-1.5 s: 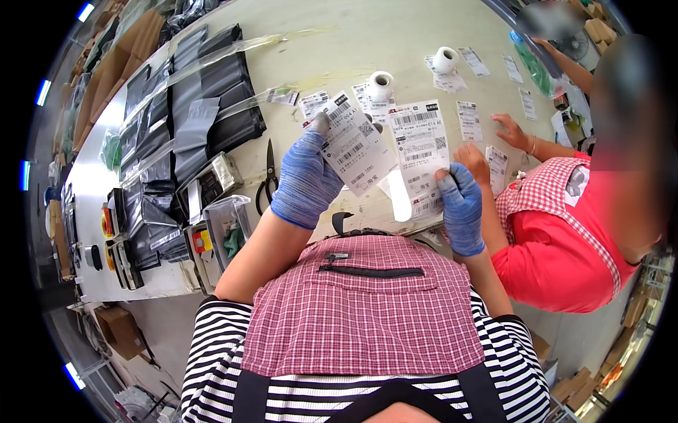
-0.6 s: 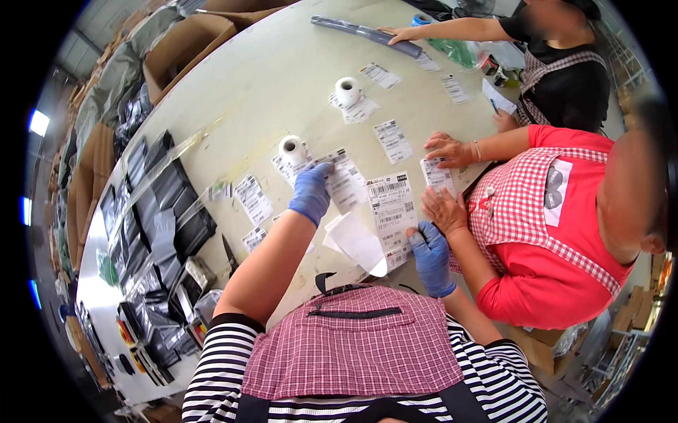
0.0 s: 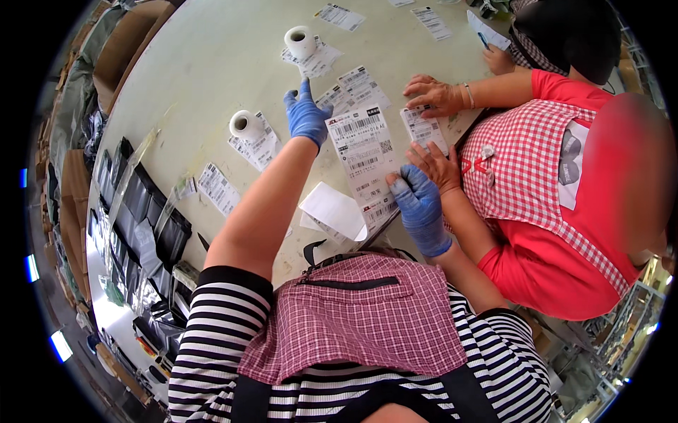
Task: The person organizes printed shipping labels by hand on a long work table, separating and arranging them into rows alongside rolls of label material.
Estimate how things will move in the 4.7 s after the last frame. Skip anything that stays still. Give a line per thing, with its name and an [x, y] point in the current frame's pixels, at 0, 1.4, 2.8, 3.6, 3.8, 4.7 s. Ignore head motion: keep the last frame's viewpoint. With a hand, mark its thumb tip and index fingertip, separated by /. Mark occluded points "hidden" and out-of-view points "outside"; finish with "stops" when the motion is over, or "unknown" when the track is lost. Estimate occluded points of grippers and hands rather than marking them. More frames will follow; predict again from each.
long strip of shipping labels: [364, 167] [291, 295] [300, 232] [270, 288] [262, 304] [264, 303]
printed shipping label: hidden [236, 267] [262, 218] [253, 292] stops
left hand: [327, 101]/[307, 85] [201, 259]/[219, 235] [251, 231]/[258, 219] [189, 267]/[203, 232] [168, 292]/[180, 262] [183, 282]/[193, 263]
right hand: [390, 177]/[390, 185] [293, 276]/[296, 275] [330, 235]/[331, 241] [287, 268]/[287, 261] [280, 278]/[282, 271] [236, 271]/[244, 263]

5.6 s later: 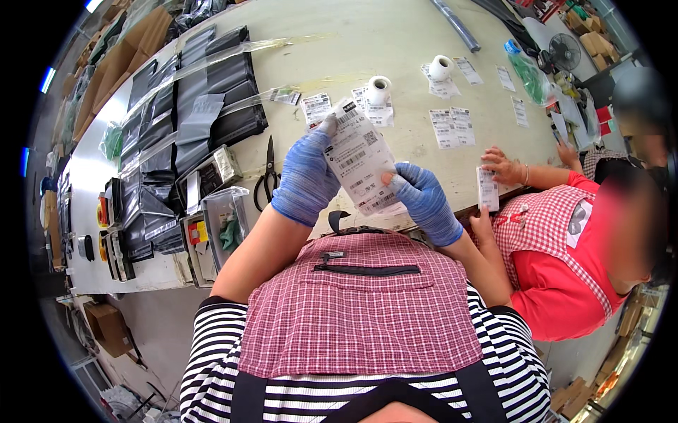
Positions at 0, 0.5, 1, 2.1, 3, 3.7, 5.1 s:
long strip of shipping labels: [367, 182] [391, 191] [372, 178] [373, 181] [389, 200] [363, 175] [382, 197]
stack of shipping labels: [341, 129] [333, 125] [349, 137] hidden [321, 136] [326, 126] [344, 130]
left hand: [332, 115]/[345, 113] [288, 102]/[303, 94] [342, 135]/[353, 127] [361, 138]/[378, 142] [280, 118]/[291, 111] [326, 124]/[337, 121] [315, 109]/[326, 104]
right hand: [389, 172]/[379, 178] [405, 153]/[399, 161] [391, 146]/[383, 156] [390, 130]/[387, 136] [398, 165]/[395, 177] [383, 162]/[380, 173] [383, 161]/[383, 166]

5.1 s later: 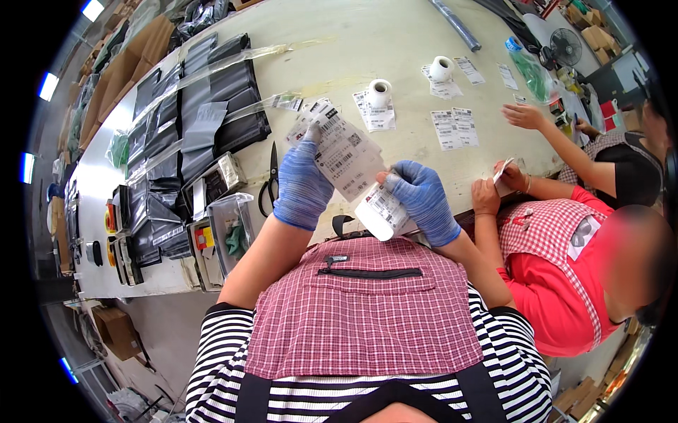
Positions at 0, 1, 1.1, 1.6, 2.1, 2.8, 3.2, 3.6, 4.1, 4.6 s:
long strip of shipping labels: [382, 211] [388, 176] [397, 175] [436, 182] [431, 188] [428, 163] [425, 161] [423, 155] [416, 129] [361, 178]
stack of shipping labels: [339, 151] [353, 111] [344, 102] [404, 136] [436, 153] stops
printed shipping label: hidden hidden [380, 128] [437, 139] [433, 139] [438, 98] [437, 105] [446, 96] stops
left hand: [314, 126]/[325, 120] [330, 114]/[342, 111] [317, 103]/[331, 98] [398, 132]/[401, 126] [410, 156]/[401, 133] [412, 137]/[415, 128] [449, 73]/[452, 48] [446, 80]/[455, 59] [418, 102]/[419, 102] [338, 107]/[357, 102]
right hand: [383, 176]/[384, 181] [398, 157]/[396, 157] [413, 154]/[412, 152] [454, 170]/[451, 170] [453, 170]/[450, 172] [456, 112]/[451, 118] [451, 118]/[447, 122] [452, 112]/[449, 114] [443, 97]/[447, 91] [382, 174]/[381, 184]

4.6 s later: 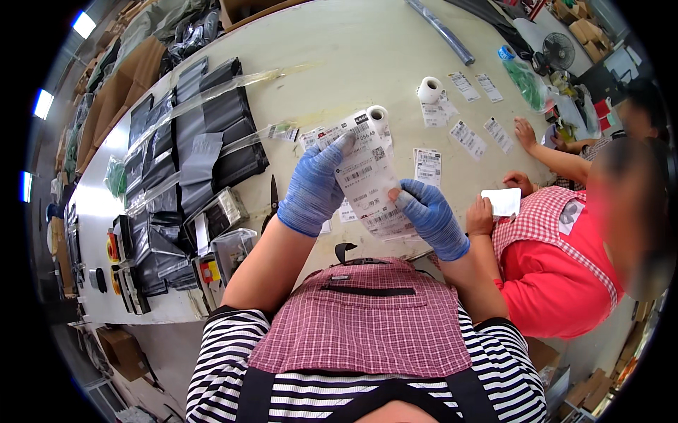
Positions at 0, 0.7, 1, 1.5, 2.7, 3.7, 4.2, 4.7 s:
long strip of shipping labels: [374, 199] [411, 229] [393, 216] [383, 224] [392, 243] [386, 230] [386, 253] [401, 261]
stack of shipping labels: hidden [333, 154] [340, 155] [352, 158] [351, 180] [351, 178] [349, 181] [359, 187]
left hand: [351, 138]/[365, 132] [307, 123]/[324, 119] [374, 169]/[394, 176] [342, 153]/[359, 151] [333, 164]/[354, 157] [352, 180]/[369, 174] [343, 180]/[364, 174] [327, 177]/[348, 170]
right hand: [392, 193]/[390, 203] [432, 191]/[423, 193] [413, 164]/[410, 170] [401, 207]/[392, 215] [406, 218]/[397, 220] [409, 212]/[401, 219] [405, 236]/[397, 242] [422, 230]/[414, 228]

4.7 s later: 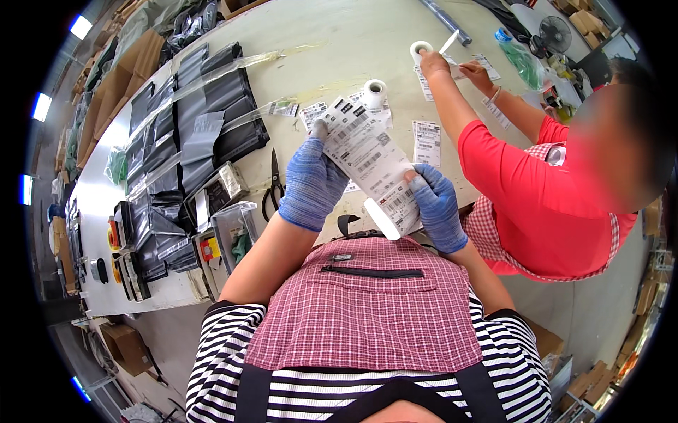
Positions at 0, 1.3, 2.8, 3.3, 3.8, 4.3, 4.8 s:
long strip of shipping labels: [392, 203] [408, 172] [412, 177] [412, 177] [412, 178] [408, 169] [403, 149]
stack of shipping labels: [350, 132] [278, 174] [285, 176] [294, 178] [304, 174] [328, 98] [334, 87]
left hand: [320, 122]/[339, 118] [254, 159]/[260, 152] [270, 159]/[271, 155] [279, 159]/[279, 155] [289, 154]/[288, 151] [320, 80]/[320, 79] [339, 83]/[344, 106]
right hand: [411, 174]/[404, 175] [431, 177]/[428, 182] [433, 179]/[430, 184] [432, 178]/[429, 184] [432, 179]/[429, 185] [430, 174]/[426, 179] [426, 154]/[423, 157]

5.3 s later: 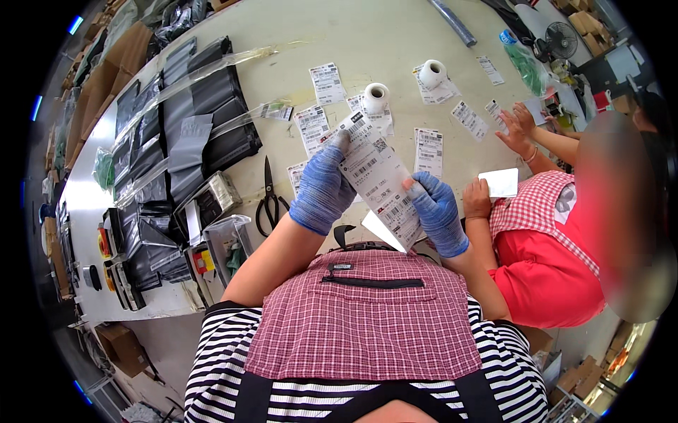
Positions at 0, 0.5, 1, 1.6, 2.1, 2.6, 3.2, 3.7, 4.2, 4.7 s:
long strip of shipping labels: [388, 199] [392, 211] [360, 220] [390, 244] [363, 236] [368, 257] [350, 224] [381, 242] [354, 226] [356, 249]
stack of shipping labels: hidden [333, 178] [322, 181] [279, 174] [332, 192] [313, 195] [311, 184] [282, 178] [314, 185] [297, 180]
left hand: [344, 131]/[360, 128] [314, 153]/[327, 138] [319, 179]/[341, 168] [254, 156]/[272, 146] [343, 197]/[357, 186] [280, 172]/[302, 159] [320, 187]/[339, 177] [256, 163]/[275, 155] [323, 190]/[339, 179] [284, 177]/[302, 165]
right hand: [407, 183]/[404, 190] [412, 166]/[404, 172] [371, 187]/[368, 185] [402, 203]/[391, 208] [371, 183]/[371, 193] [377, 225]/[372, 230] [373, 198]/[367, 200] [386, 203]/[381, 210] [366, 187]/[366, 194] [367, 216]/[363, 223]

